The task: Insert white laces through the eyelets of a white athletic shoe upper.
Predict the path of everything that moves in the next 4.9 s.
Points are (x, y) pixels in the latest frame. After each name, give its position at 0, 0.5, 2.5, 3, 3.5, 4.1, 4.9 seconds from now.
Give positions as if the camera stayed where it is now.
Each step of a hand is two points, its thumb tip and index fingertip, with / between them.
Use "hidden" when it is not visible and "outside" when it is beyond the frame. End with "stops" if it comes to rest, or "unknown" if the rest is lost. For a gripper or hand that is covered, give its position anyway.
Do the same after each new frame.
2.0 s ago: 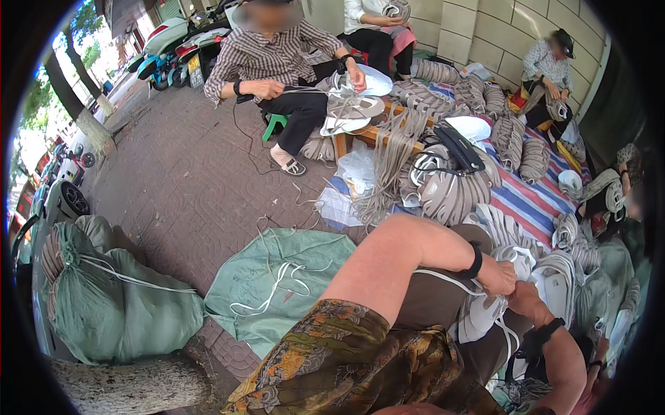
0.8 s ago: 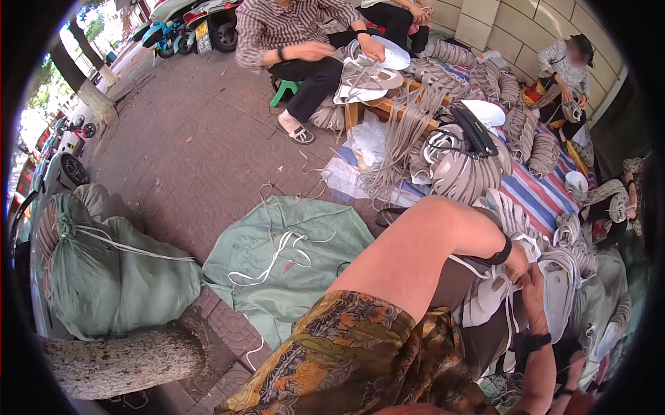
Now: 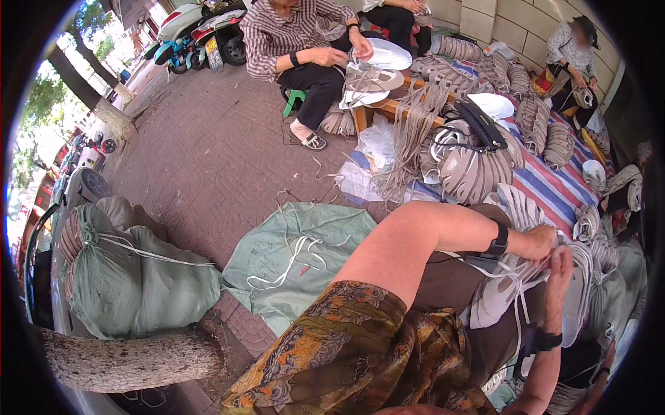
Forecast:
white shoelace: (514, 275) (516, 276) (535, 282) (519, 276) (534, 281) (527, 287) (522, 283)
white athletic shoe upper: (502, 289) (503, 290) (507, 282) (510, 286) (511, 284) (514, 278) (513, 286)
left hand: (548, 246)/(544, 254) (554, 242)/(553, 250) (607, 235)/(607, 239) unknown
right hand: (556, 251)/(554, 258) (559, 251)/(555, 258) (539, 263)/(532, 259) (522, 274)/(519, 260) (542, 258)/(529, 277) (575, 248)/(558, 266) (581, 250)/(562, 266)

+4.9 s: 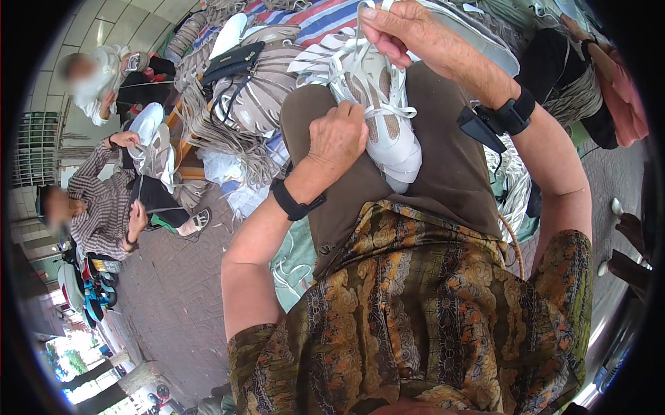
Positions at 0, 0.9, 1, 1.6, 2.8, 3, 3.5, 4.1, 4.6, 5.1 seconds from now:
left hand: (361, 124)/(355, 118) (339, 123)/(346, 111) (337, 113)/(344, 102) (368, 117)/(369, 101) (404, 178)/(418, 165) (361, 127)/(360, 100) (347, 135)/(351, 126) (354, 123)/(349, 114) (349, 107)/(356, 119) (352, 114)/(363, 123)
right hand: (363, 10)/(376, 49) (379, 7)/(387, 53) (379, 9)/(387, 56) outside/(414, 15) outside/(384, 32) outside/(360, 44) outside/(379, 38) outside/(367, 38) outside/(471, 41) outside/(445, 2)

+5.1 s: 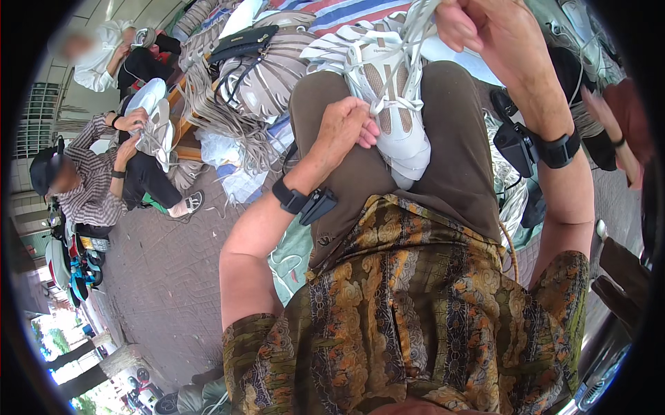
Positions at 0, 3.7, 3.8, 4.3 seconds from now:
white shoelace: (392, 101) (394, 91) (387, 89) (373, 87)
left hand: (366, 105)/(375, 116) (277, 111)/(280, 106) (354, 130)/(356, 117) (387, 150)/(388, 126)
right hand: outside/(492, 8) (443, 109)/(443, 111) (393, 110)/(394, 105) (395, 103)/(395, 93)

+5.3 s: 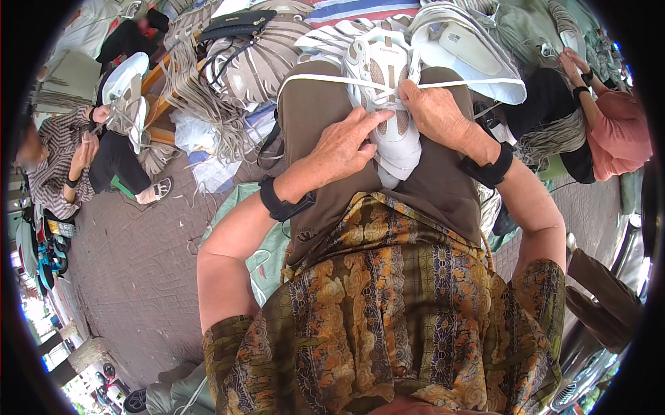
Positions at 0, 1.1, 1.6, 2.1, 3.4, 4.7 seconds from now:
left hand: (370, 145)/(389, 115) (321, 89)/(338, 79) (243, 91)/(247, 85) (341, 94)/(352, 82) (346, 69)/(349, 64) (346, 81)/(345, 78)
right hand: (408, 102)/(408, 95) (437, 94)/(434, 89) (499, 94)/(497, 88) (560, 97)/(561, 96) (411, 104)/(409, 99) (412, 103)/(413, 101)

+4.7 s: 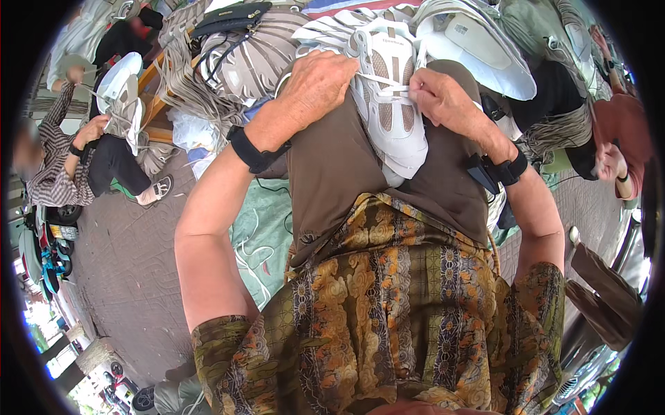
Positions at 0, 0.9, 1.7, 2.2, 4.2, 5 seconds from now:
left hand: (346, 75)/(345, 73) (308, 84)/(315, 81) (260, 102)/(265, 97) (190, 150)/(187, 141) outside (220, 134)/(222, 126)
right hand: (415, 97)/(417, 95) (447, 90)/(444, 86) (492, 93)/(492, 89) (572, 139)/(571, 133) (599, 225)/(599, 224) (454, 93)/(453, 92)

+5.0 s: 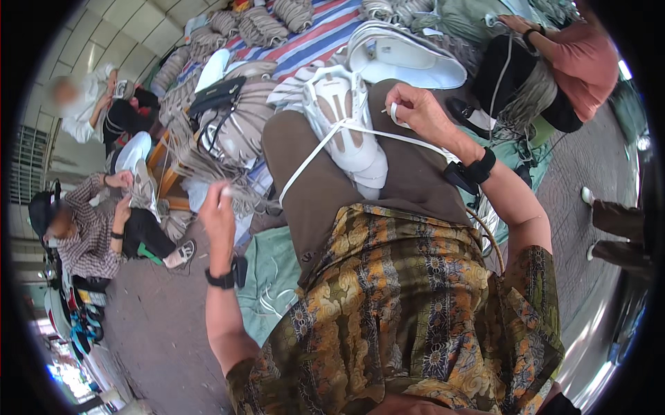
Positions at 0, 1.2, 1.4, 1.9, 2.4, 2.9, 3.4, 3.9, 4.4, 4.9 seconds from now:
white shoelace: (343, 124) (342, 126) (342, 126) (342, 125) (341, 127) (344, 127) (344, 128) (350, 127) (320, 134) (347, 126)
white athletic shoe upper: (347, 133) (347, 136) (348, 135) (348, 134) (347, 135) (350, 137) (353, 143) (353, 142) (342, 145) (342, 145)
left hand: (226, 190)/(226, 184) (312, 124)/(316, 119) (313, 124)/(317, 120) (318, 124)/(322, 116) (312, 122)/(319, 113) (321, 121)/(328, 116) (326, 119)/(326, 118) (344, 119)/(341, 115) (430, 260)/(431, 248) (348, 1)/outside
right hand: (395, 110)/(392, 110) (367, 112)/(360, 111) (367, 111)/(361, 109) (365, 110)/(360, 106) (369, 91)/(363, 83) (366, 117)/(353, 108) (353, 112)/(354, 110) (330, 90)/(336, 92) (237, 123)/(224, 120) (398, 161)/(387, 149)

